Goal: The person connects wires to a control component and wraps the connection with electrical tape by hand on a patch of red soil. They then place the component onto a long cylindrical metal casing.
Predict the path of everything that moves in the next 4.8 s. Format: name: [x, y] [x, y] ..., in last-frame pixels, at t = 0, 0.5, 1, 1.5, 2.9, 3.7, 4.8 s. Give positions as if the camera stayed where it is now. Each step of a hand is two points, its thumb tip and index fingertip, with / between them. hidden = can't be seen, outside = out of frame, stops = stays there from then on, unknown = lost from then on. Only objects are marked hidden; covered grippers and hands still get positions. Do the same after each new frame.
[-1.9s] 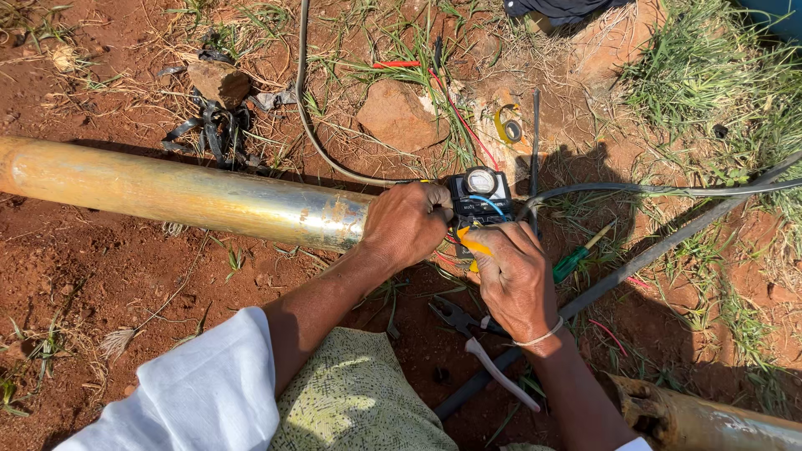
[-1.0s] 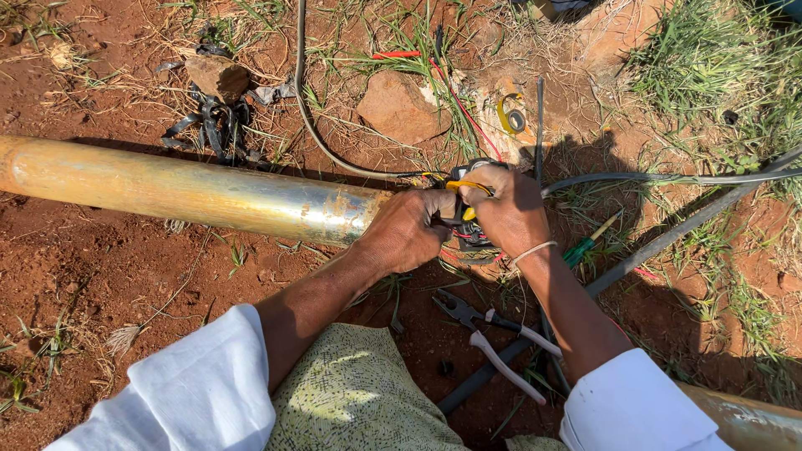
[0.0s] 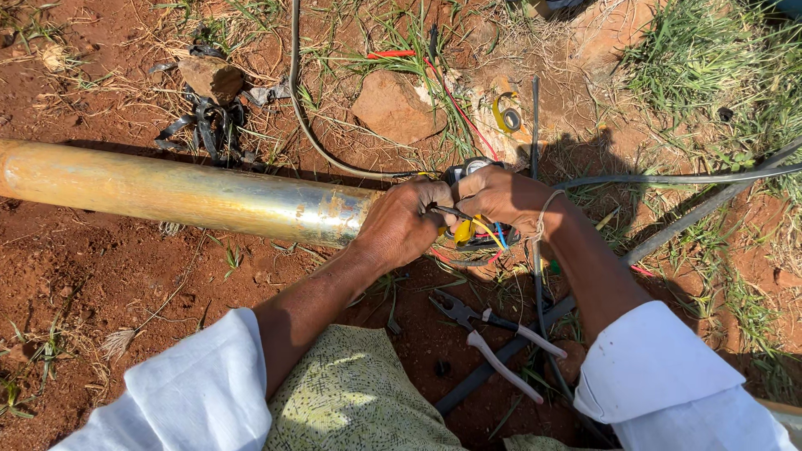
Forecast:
roll of electrical tape with yellow backing: [465, 229] [460, 239] [458, 240] [454, 229] [462, 242] [479, 270] [517, 204]
left hand: [450, 223]/[451, 209] [450, 227]/[449, 220] [446, 231]/[440, 229] [451, 218]/[450, 221] [445, 203]/[446, 214] [432, 206]/[440, 205] [445, 231]/[445, 225]
right hand: [456, 216]/[452, 221] [459, 211]/[439, 178] [461, 210]/[443, 178] [426, 250]/[469, 211] [453, 244]/[460, 233] [472, 270]/[476, 270] [501, 182]/[512, 177]

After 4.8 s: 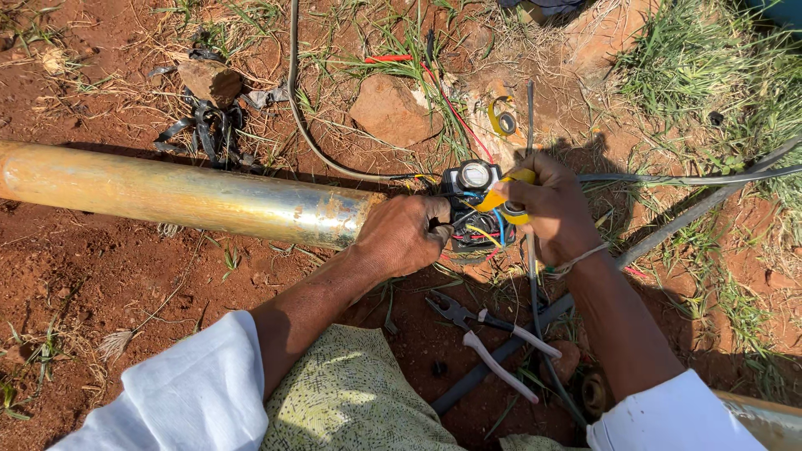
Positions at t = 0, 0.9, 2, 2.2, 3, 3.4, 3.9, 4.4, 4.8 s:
roll of electrical tape with yellow backing: [515, 207] [471, 296] [478, 300] [482, 283] [521, 241] [472, 196] [458, 208] [467, 216] [464, 236]
left hand: [444, 234]/[443, 228] [439, 224]/[446, 213] [440, 221]/[442, 218] [442, 219]/[443, 216] [429, 224]/[446, 221] [436, 231]/[445, 220] [428, 234]/[444, 225] [439, 232]/[456, 220] [447, 235]/[453, 228]
right hand: [499, 185]/[510, 180] [482, 271]/[462, 265] [469, 264]/[466, 249] [454, 272]/[465, 256] [500, 225]/[502, 216] [460, 194]/[459, 188] [451, 218]/[455, 206] [463, 212]/[444, 192] [457, 211]/[431, 178]

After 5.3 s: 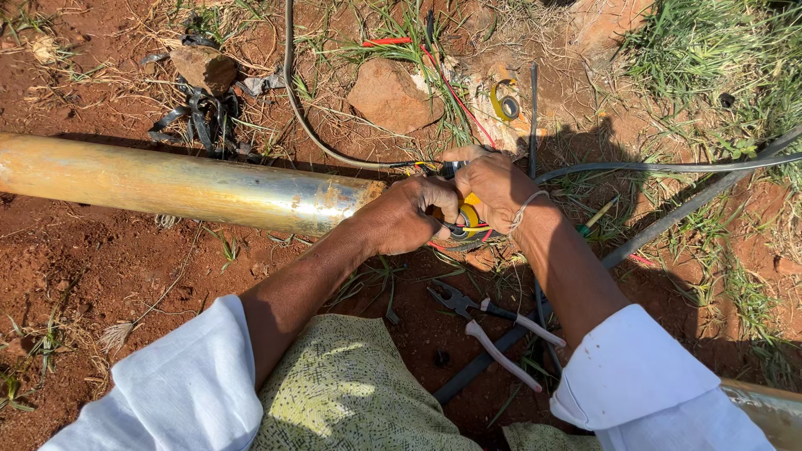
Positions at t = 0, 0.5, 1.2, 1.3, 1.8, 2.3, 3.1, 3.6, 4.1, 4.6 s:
roll of electrical tape with yellow backing: [464, 218] [459, 216] [456, 232] [458, 233] [457, 237] [466, 244] [473, 262] [476, 279] [476, 283] [469, 233]
left hand: [445, 237]/[453, 225] [453, 223]/[451, 216] [453, 207]/[450, 207] [458, 207]/[451, 209] [456, 201]/[451, 204] [453, 199]/[451, 203] [456, 205]/[453, 207] [456, 202]/[454, 205] [454, 201]/[452, 211] [449, 205]/[454, 211]
right hand: [460, 184]/[445, 160] [488, 190]/[490, 173] [461, 236]/[464, 214] [461, 235]/[460, 214] [439, 237]/[463, 212] [475, 238]/[471, 221] [472, 238]/[470, 220] [487, 225]/[470, 215] [472, 233]/[477, 217] [451, 232]/[463, 210]

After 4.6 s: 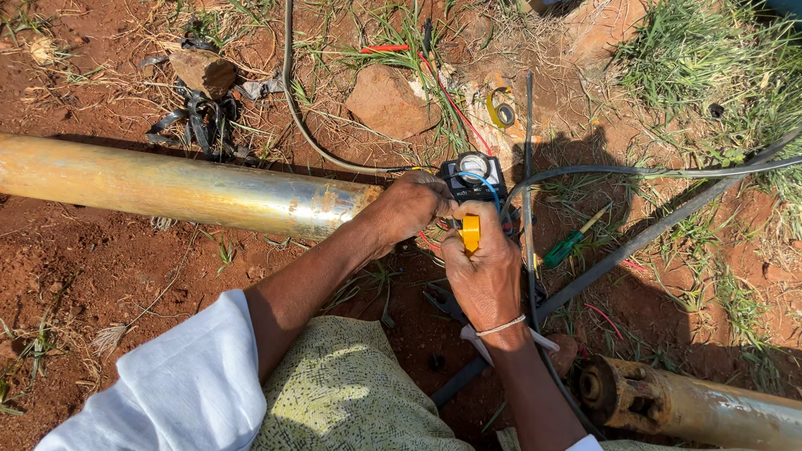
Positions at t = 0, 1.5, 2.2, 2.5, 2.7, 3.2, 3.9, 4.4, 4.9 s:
roll of electrical tape with yellow backing: [470, 234] [475, 182] [452, 184] [474, 209] [461, 207] [457, 232] [464, 227] [464, 233] [486, 246]
left hand: [449, 207]/[454, 214] [445, 229]/[448, 216] [432, 228]/[458, 202] [452, 233]/[455, 218] [454, 228]/[458, 217] [455, 223]/[459, 219] [460, 213]/[460, 217] [458, 211]/[455, 214] [455, 205]/[452, 219]
right hand: [452, 233]/[464, 212] [462, 181]/[462, 173] [452, 204]/[450, 196] [446, 177]/[445, 177] [436, 164]/[431, 169] [476, 156]/[455, 156] [437, 232]/[473, 200] [459, 230]/[473, 212] [467, 236]/[472, 223]

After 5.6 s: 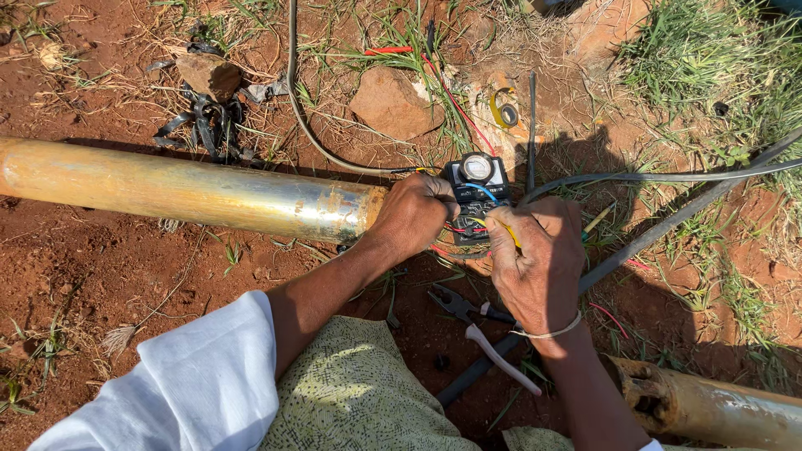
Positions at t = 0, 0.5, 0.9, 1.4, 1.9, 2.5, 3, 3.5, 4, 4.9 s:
roll of electrical tape with yellow backing: [509, 236] [478, 197] [467, 193] [466, 201] [467, 213] [460, 224] [452, 214] [461, 230] [467, 225] [501, 242]
left hand: [452, 207]/[453, 209] [446, 223]/[456, 215] [433, 230]/[457, 202] [458, 223]/[460, 207] [461, 206]/[461, 204] [459, 202]/[462, 208] [459, 200]/[462, 204] [459, 197]/[459, 204] [454, 196]/[457, 203] [451, 198]/[452, 201]
right hand: [492, 224]/[497, 214] [472, 198]/[468, 188] [456, 204]/[452, 190] [463, 204]/[458, 204] [490, 207]/[499, 196] [437, 225]/[469, 187] [455, 231]/[474, 188] [453, 233]/[483, 206] [436, 221]/[470, 203] [486, 236]/[494, 220]

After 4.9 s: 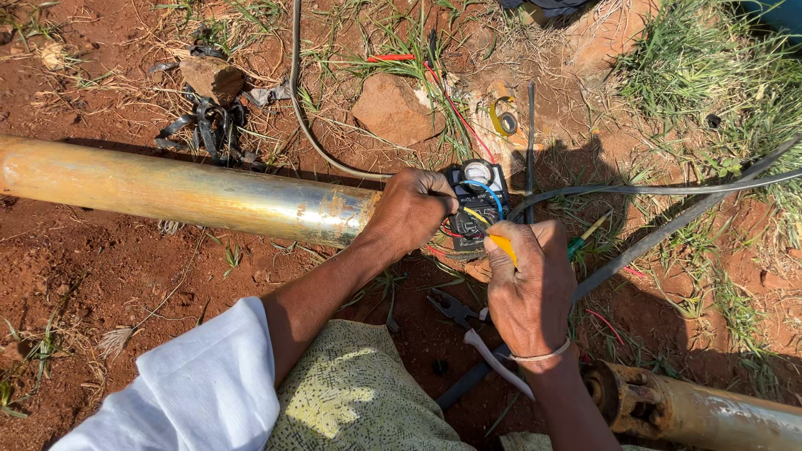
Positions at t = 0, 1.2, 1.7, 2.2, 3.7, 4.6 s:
roll of electrical tape with yellow backing: [503, 249] [459, 228] [470, 224] [457, 232] [454, 265] [449, 263]
left hand: [452, 205]/[453, 208] [441, 220]/[453, 217] [458, 219]/[464, 210] [460, 207]/[460, 216] [451, 227]/[449, 229] [452, 238]/[465, 233]
right hand: [488, 243]/[496, 227] [466, 211]/[462, 207] [466, 196]/[458, 175] [431, 244]/[476, 199] [459, 236]/[465, 231] [465, 233]/[458, 234]

